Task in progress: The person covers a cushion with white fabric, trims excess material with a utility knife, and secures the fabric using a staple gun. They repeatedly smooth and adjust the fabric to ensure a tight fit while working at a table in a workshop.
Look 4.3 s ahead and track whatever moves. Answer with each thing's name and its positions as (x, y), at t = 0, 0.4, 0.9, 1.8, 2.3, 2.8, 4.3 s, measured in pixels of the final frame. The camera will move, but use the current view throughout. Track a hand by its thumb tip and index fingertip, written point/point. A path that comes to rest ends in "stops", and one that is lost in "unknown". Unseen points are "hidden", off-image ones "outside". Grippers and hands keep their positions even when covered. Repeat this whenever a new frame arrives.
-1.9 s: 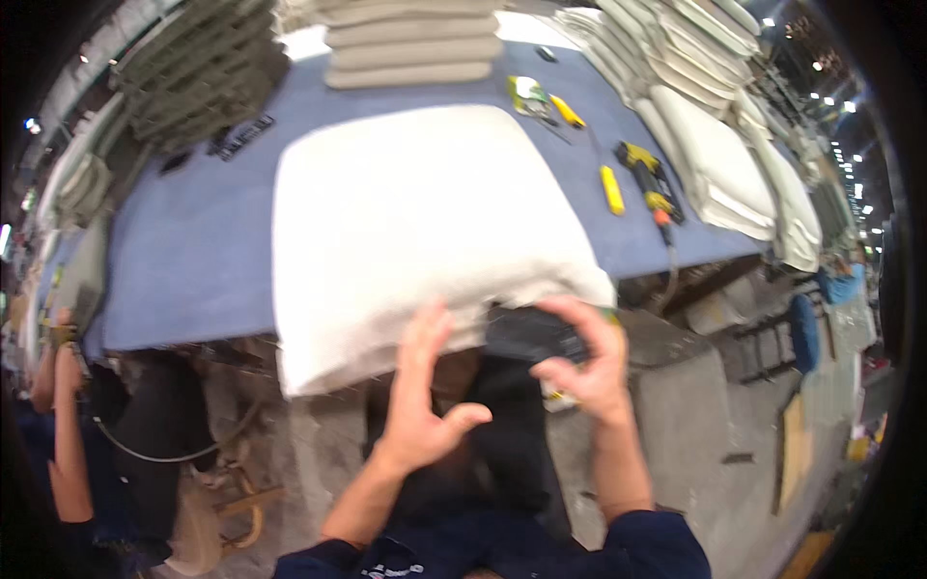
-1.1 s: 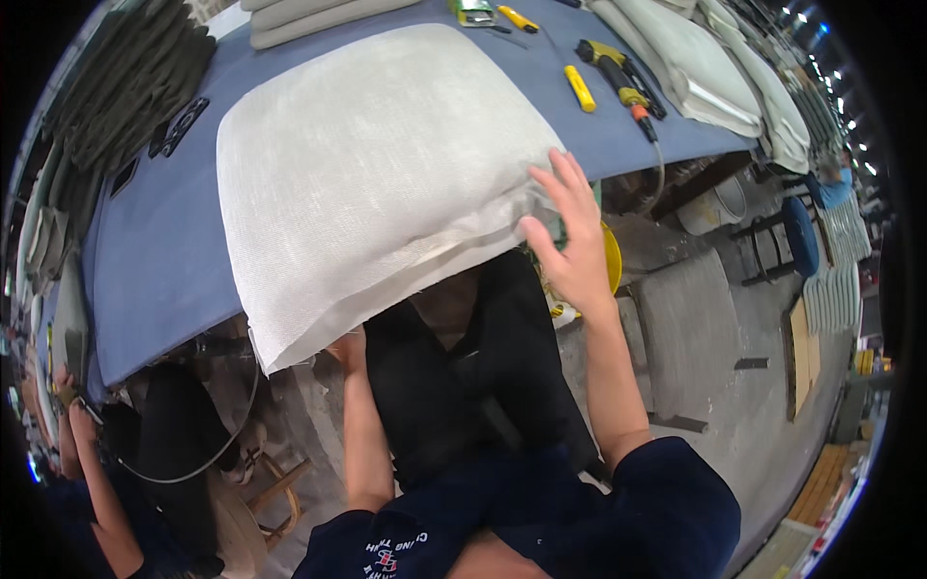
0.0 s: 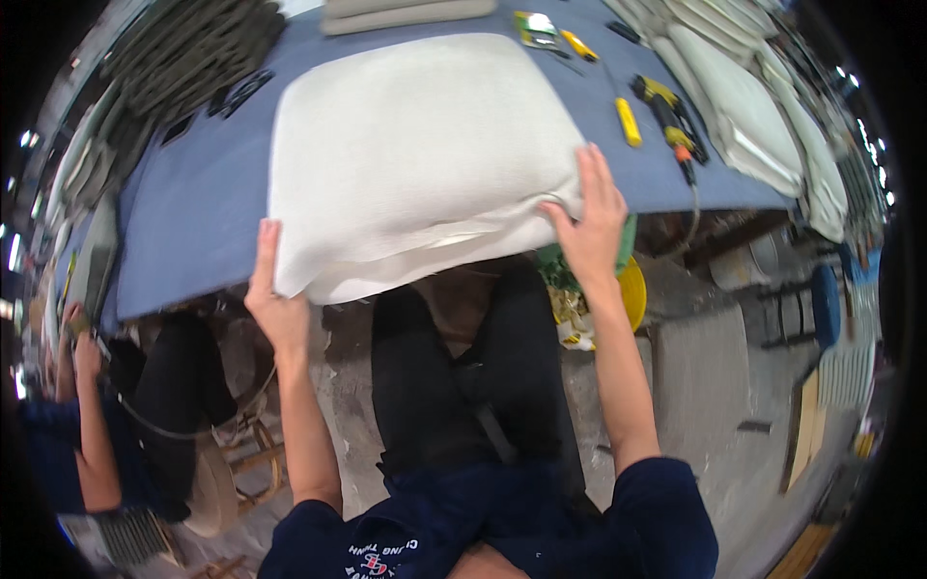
white fabric-covered cushion: (420, 162) (486, 167) (513, 185) (512, 191) (517, 203) (494, 205) (508, 198)
left hand: (288, 261)/(273, 222) (423, 311)/(439, 285) (493, 345)/(505, 365) (490, 362)/(485, 368) (497, 365)/(489, 371) (509, 372)/(496, 378) (478, 375)/(473, 384)
right hand: (548, 201)/(582, 149) (652, 159)/(646, 135) (593, 258)/(597, 212) (614, 189)/(613, 158) (453, 116)/(452, 96) (375, 19)/(373, 17) (431, 263)/(404, 230)

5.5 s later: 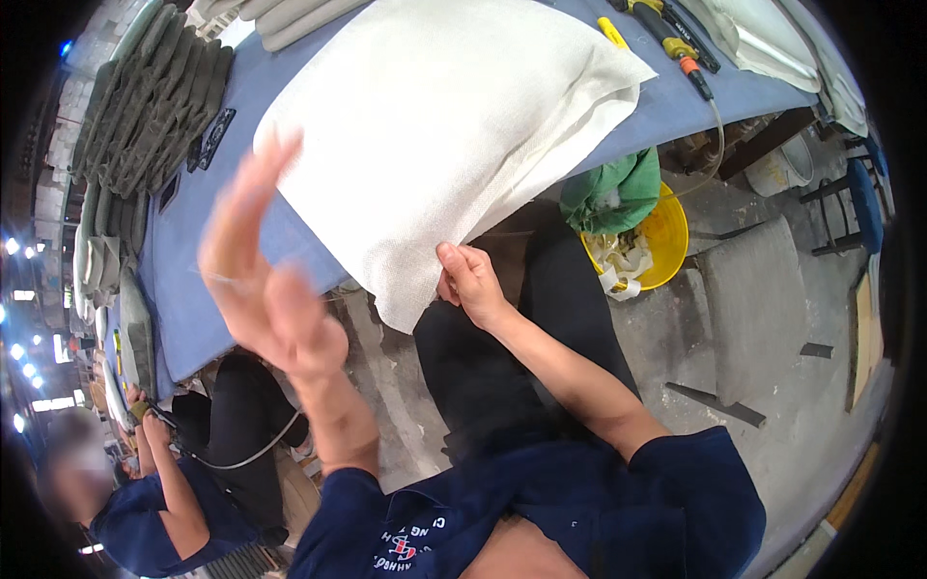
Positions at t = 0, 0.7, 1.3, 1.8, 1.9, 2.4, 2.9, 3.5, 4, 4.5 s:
white fabric-covered cushion: (442, 138) (436, 127) (460, 135) (454, 127) (455, 124) (453, 119) (448, 107) (411, 135) stops
yellow and black pneumatic staple gun: (666, 29) (666, 29) (687, 213) (514, 290) (517, 291) (607, 252) (676, 46) stops
left hand: (283, 255)/(273, 158) (441, 242)/(451, 171) (457, 237)/(479, 166) (446, 236)/(480, 166) (444, 239)/(479, 166) (458, 265)/(469, 206) (448, 260)/(456, 241) (338, 352)/(350, 345) (484, 356)/(491, 343) (484, 360)/(489, 351)
right hand: (442, 246)/(441, 287) (597, 45)/(602, 22) (642, 201)/(645, 165) (492, 307)/(493, 282) (491, 307)/(492, 280) (568, 273)/(572, 254) (643, 60)/(655, 54) (648, 185)/(659, 162) (617, 207)/(622, 193) (647, 214)/(646, 211)

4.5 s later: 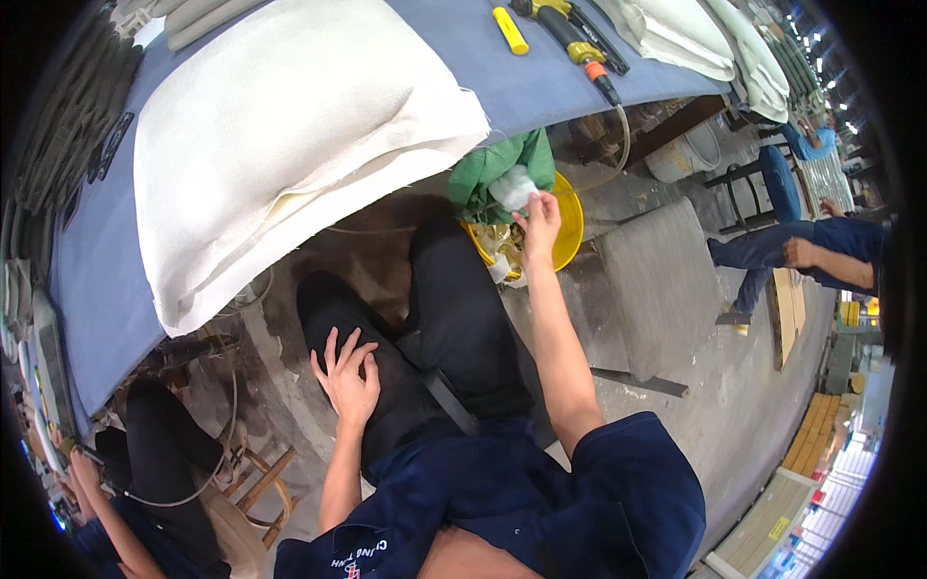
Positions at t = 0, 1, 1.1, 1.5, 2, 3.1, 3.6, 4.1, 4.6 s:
wad of white stuffing: (513, 188) (392, 299) (380, 311) (368, 312) (409, 273) hidden (519, 215) (378, 302) (361, 312)
left hand: (369, 357)/(373, 348) (385, 305)/(367, 278) (382, 321)/(359, 294) (364, 335)/(338, 320) (352, 326)/(350, 319) (370, 318)/(371, 297) (367, 328)/(353, 308) (369, 305)/(364, 292) (332, 306)/(345, 303)
right hand: (533, 195)/(532, 193) (404, 276)/(383, 266) (379, 284)/(362, 281) (360, 303)/(354, 296) (399, 276)/(384, 263) (483, 175)/(497, 155) (509, 221)/(518, 204) (396, 315)/(385, 266) (385, 312)/(388, 308)

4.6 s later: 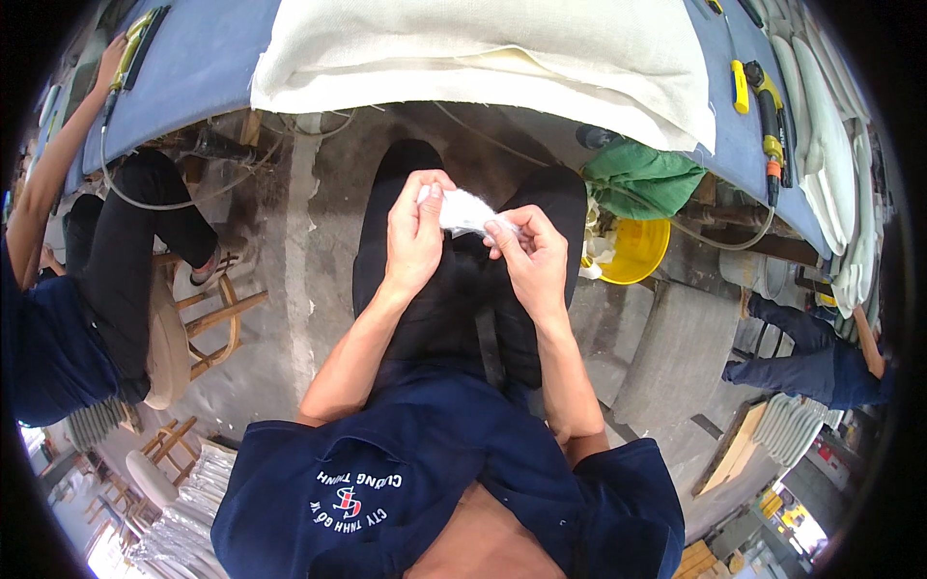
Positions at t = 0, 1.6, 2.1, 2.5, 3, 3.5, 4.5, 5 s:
white fabric-covered cushion: (490, 36) (490, 36) (490, 36) (490, 36) (490, 36) outside outside outside
long metal tool with yellow handle: (739, 75) hidden hidden (573, 211) (612, 193) (659, 226) (601, 249) (575, 213)
wad of white stuffing: (465, 211) (414, 223) (448, 222) (510, 209) (568, 184) (613, 221) (527, 240) (500, 211)
left hand: (439, 189)/(452, 193) (420, 237)/(425, 211) (451, 237)/(472, 219) (500, 221)/(496, 208) (368, 82)/(322, 7) (592, 131)/(589, 119) (399, 119)/(412, 68) (389, 124)/(408, 76)

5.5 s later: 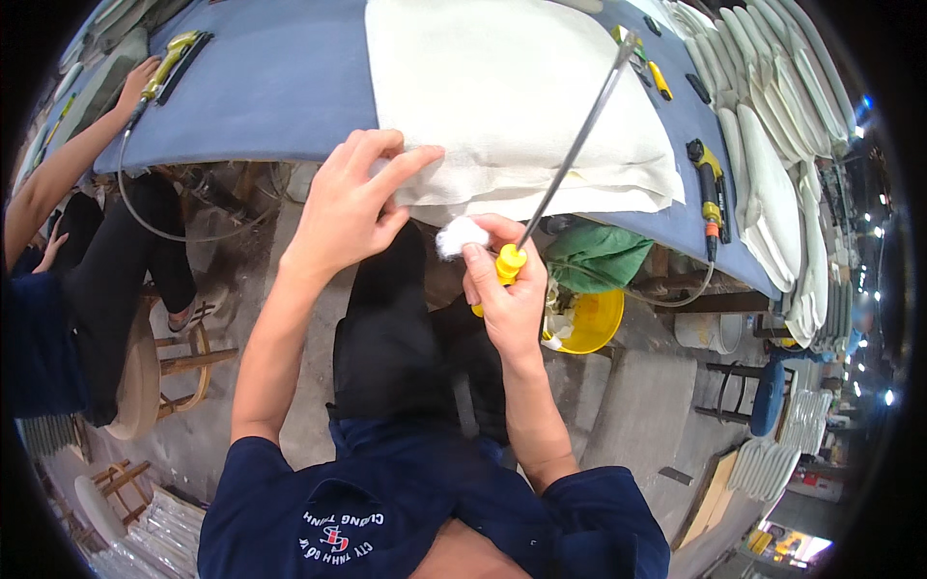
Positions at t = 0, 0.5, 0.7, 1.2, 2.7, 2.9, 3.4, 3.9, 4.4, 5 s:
white fabric-covered cushion: (514, 104) (513, 103) (514, 100) (517, 94) (511, 94) (506, 87) (476, 86) (465, 87) (470, 86) (477, 86)
long metal tool with yellow handle: (519, 249) (522, 241) (515, 229) (402, 176) (476, 317) (481, 318) (502, 286) (499, 289) (500, 283) (476, 293)
wad of white stuffing: (461, 236) (465, 226) (460, 209) hidden hidden hidden hidden hidden hidden hidden
left hand: (397, 199)/(435, 156) (408, 155)/(400, 146) (417, 165)/(408, 154) (405, 104)/(407, 131) (403, 137)/(397, 142) (408, 164)/(402, 163) (414, 214)/(415, 200) (415, 220)/(414, 203) (421, 222)/(419, 207) (414, 216)/(412, 205)
right hand: (465, 250)/(473, 224) (468, 241)/(479, 215) (463, 224)/(479, 200) (411, 180)/(415, 153) (475, 329)/(465, 285) (478, 320)/(464, 277) (493, 284)/(474, 247) (496, 294)/(483, 251) (496, 288)/(480, 242) (473, 287)/(457, 236)

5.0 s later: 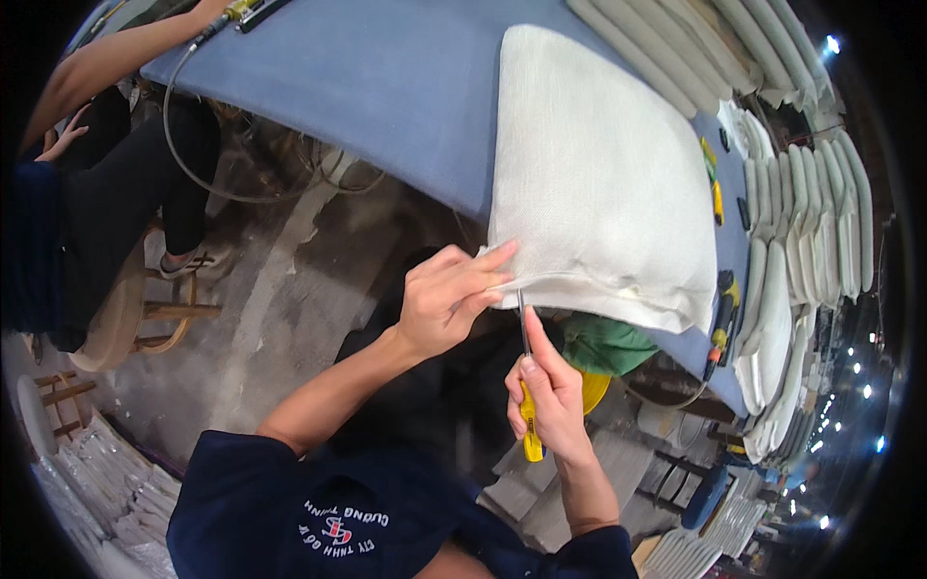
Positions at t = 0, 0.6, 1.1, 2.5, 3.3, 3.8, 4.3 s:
white fabric-covered cushion: (601, 188) (602, 190) (607, 198) (642, 236) (633, 235) stops
long metal tool with yellow handle: (527, 376) (539, 377) (517, 375) (536, 396) (489, 394) (506, 378) (497, 380)
wad of white stuffing: hidden (454, 249) (453, 245) hidden (458, 411) (492, 380) (486, 390)
left hand: (501, 292)/(502, 279) (490, 245)/(485, 200) (486, 240)/(494, 192) (530, 286)/(551, 225) (485, 385)/(491, 331) (494, 370)/(498, 370) (487, 383)/(481, 367)
right hand: (527, 370)/(525, 316) (534, 383)/(531, 336) (514, 376)/(512, 327) (523, 393)/(512, 387) (477, 393)/(480, 382) (488, 381)/(503, 356) (478, 389)/(479, 384)

